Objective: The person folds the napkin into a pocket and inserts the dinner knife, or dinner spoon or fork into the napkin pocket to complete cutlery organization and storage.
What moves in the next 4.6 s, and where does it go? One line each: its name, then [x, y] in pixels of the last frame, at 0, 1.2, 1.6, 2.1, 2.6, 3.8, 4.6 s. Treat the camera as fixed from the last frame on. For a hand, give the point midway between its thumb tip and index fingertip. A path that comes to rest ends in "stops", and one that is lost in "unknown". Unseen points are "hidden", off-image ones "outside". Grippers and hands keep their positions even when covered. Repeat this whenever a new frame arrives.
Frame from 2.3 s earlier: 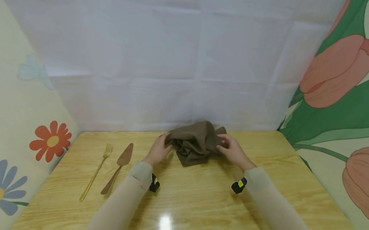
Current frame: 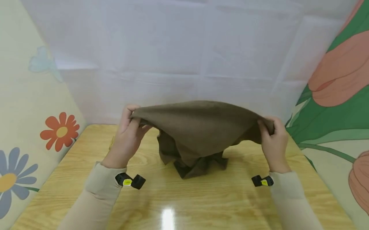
brown cloth napkin: [199, 133] [206, 191] [204, 190] [202, 189] [205, 174] [204, 178] [201, 178]
left hand: [131, 112] [152, 153] [154, 148] [157, 142] [139, 130] [140, 135] [156, 163]
right hand: [246, 121] [224, 148] [217, 153] [220, 151] unknown

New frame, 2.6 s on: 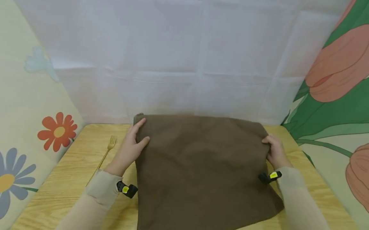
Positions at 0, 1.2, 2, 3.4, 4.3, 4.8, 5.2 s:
left hand: [137, 128] [139, 134] [155, 161] [143, 136] [144, 133] [175, 148] [165, 153]

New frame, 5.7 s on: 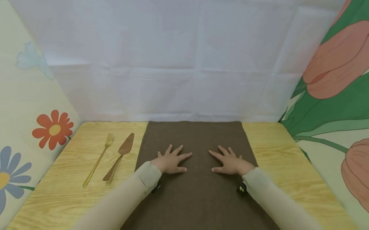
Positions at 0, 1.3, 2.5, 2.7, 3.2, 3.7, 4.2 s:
left hand: [175, 160] [143, 150] [139, 127] [140, 128] [140, 130] [146, 129] unknown
right hand: [199, 159] [224, 149] [229, 133] [228, 131] [230, 124] [231, 120] unknown

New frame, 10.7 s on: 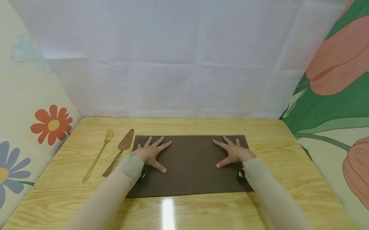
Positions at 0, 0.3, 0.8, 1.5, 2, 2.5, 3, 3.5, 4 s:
brown cloth napkin: [192, 164] [192, 165] [195, 158] [195, 148] stops
left hand: [158, 155] [151, 156] [153, 151] [153, 146] [166, 152] [190, 155] [202, 147] [209, 144] [212, 144]
right hand: [203, 152] [212, 154] [221, 152] [221, 140] [233, 134] [240, 145] [244, 161] [244, 167] [242, 163]

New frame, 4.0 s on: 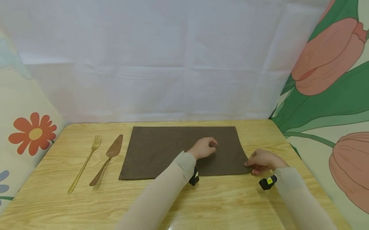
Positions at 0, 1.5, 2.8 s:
brown cloth napkin: [185, 151] [175, 151] [175, 147]
left hand: [204, 146] [192, 126] [171, 111]
right hand: [234, 164] [201, 161] [174, 160]

